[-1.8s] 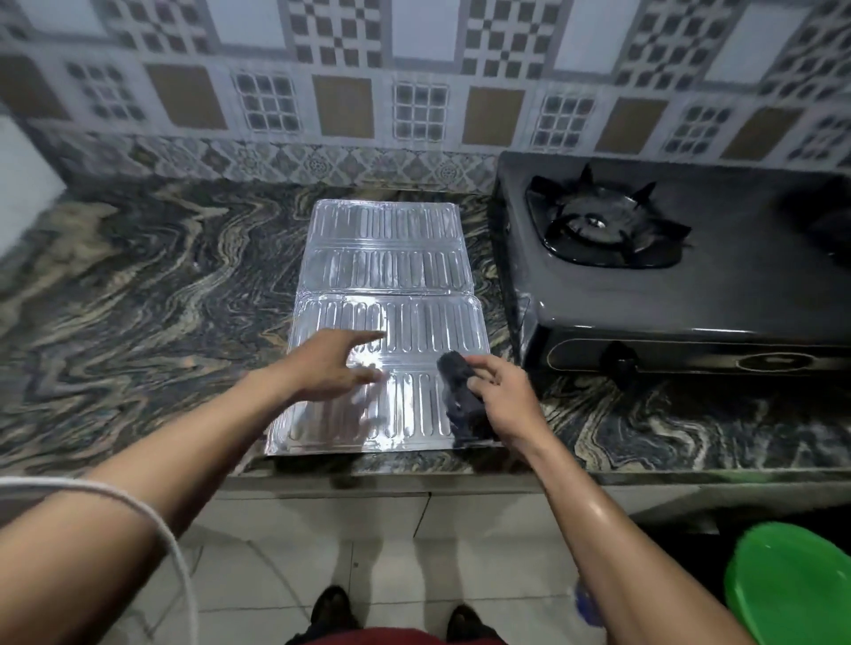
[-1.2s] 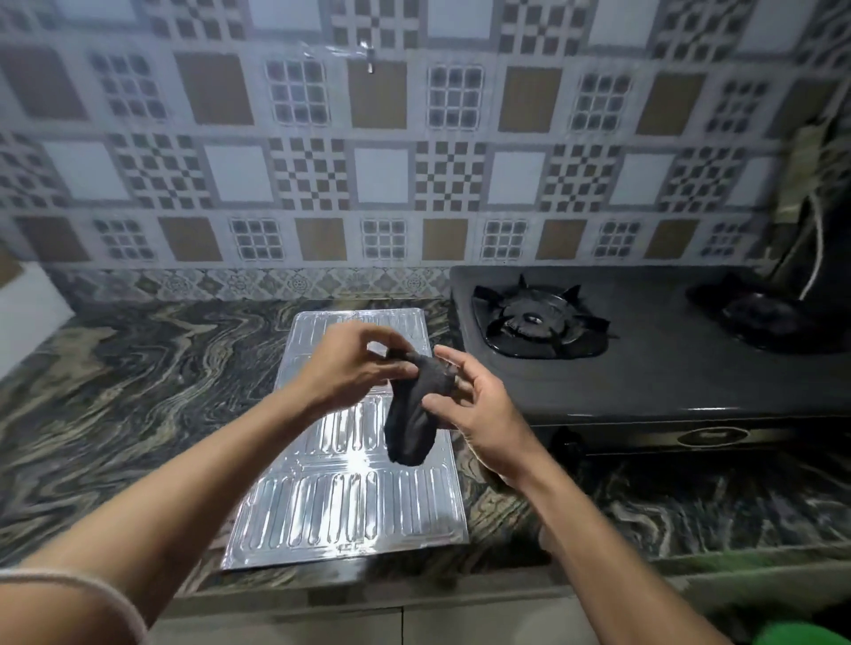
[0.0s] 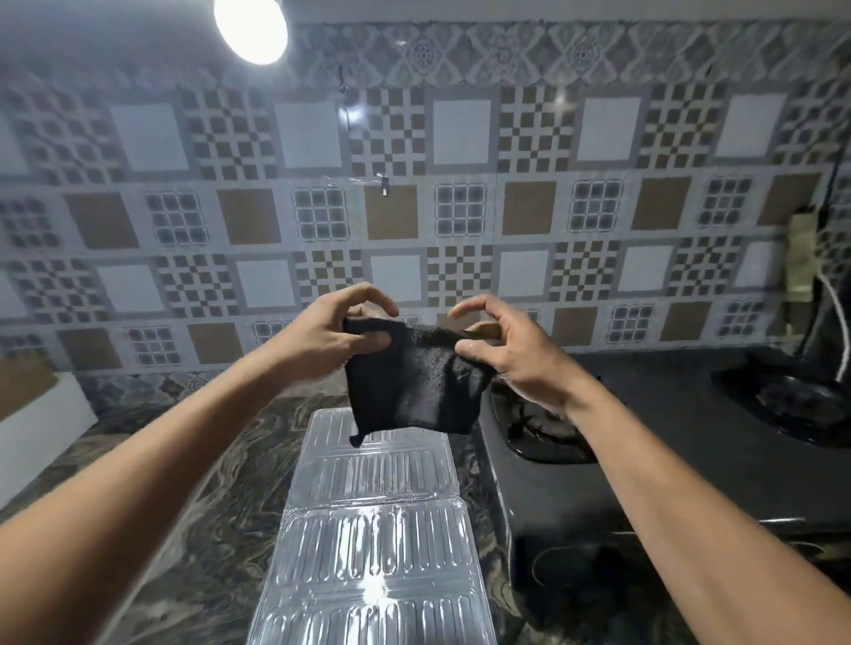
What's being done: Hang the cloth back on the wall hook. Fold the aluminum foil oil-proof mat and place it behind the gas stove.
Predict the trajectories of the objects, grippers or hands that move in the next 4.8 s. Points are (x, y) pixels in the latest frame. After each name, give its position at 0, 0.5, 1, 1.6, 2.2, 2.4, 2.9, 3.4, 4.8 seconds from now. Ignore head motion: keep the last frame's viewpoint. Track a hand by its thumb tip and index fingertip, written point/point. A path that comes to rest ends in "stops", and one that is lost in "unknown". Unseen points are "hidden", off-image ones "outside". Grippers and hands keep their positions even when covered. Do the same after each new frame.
black cloth: (415, 380) (412, 260) (384, 189) (388, 207) stops
aluminum foil oil-proof mat: (376, 525) (376, 525) (376, 525) (376, 525) (376, 525) (376, 525) (376, 525) (391, 520) (390, 397)
left hand: (388, 338)/(395, 320) (398, 246)/(411, 221) (369, 177)/(382, 155) (374, 210)/(379, 199) (387, 265)/(358, 254) (359, 333)/(322, 323) (318, 506)/(265, 517) (319, 608)/(273, 625) (262, 398)/(275, 388)
right hand: (460, 346)/(450, 324) (435, 250)/(425, 222) (407, 180)/(394, 162) (409, 217)/(397, 191) (421, 268)/(416, 239) (396, 312)/(390, 282) (352, 436)/(330, 413) (341, 495)/(306, 487) (361, 345)/(350, 347)

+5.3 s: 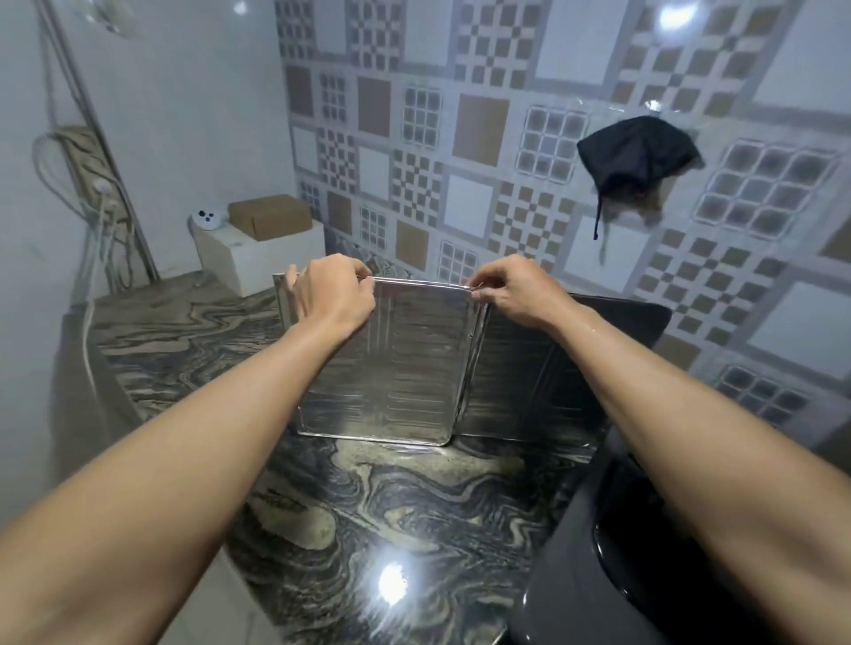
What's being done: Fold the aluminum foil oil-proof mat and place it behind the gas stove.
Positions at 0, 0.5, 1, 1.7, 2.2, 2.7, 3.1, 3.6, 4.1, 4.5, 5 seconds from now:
aluminum foil oil-proof mat: (463, 362) (471, 359) (489, 353) (586, 327) (639, 344) (757, 385) (810, 398) (833, 406) outside outside outside
left hand: (369, 273)/(370, 274) (428, 275)/(338, 276) (413, 296)/(349, 261) (476, 304)/(500, 282) (503, 298)/(556, 267) (586, 327)/(639, 294) (606, 334)/(658, 297) (640, 369)/(671, 311) (671, 377)/(673, 340) (636, 362)/(650, 363) (641, 375)/(667, 329)
right hand: (471, 294)/(464, 289) (495, 292)/(457, 283) (485, 298)/(459, 273) (602, 284)/(564, 250) (688, 302)/(633, 268) (762, 347)/(730, 300) (788, 351)/(741, 301) (746, 337)/(714, 290) (820, 362)/(794, 307) (658, 351)/(666, 292) (660, 329)/(659, 286)

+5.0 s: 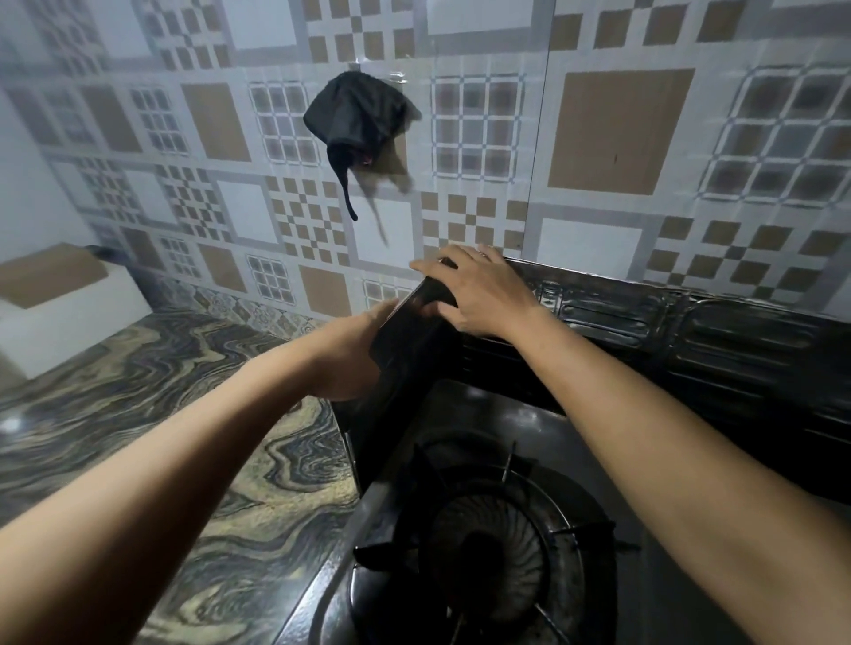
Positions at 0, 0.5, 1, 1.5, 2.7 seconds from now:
aluminum foil oil-proof mat: (585, 346) (585, 344) (580, 377) (560, 371) (621, 350)
left hand: (379, 371)/(411, 307) (374, 353)/(407, 279) (423, 338)/(422, 273) (420, 318)/(445, 240) (615, 359)/(614, 286)
right hand: (431, 304)/(418, 257) (439, 316)/(424, 259) (535, 297)/(506, 269) (534, 300)/(511, 265) (727, 364)/(699, 311)

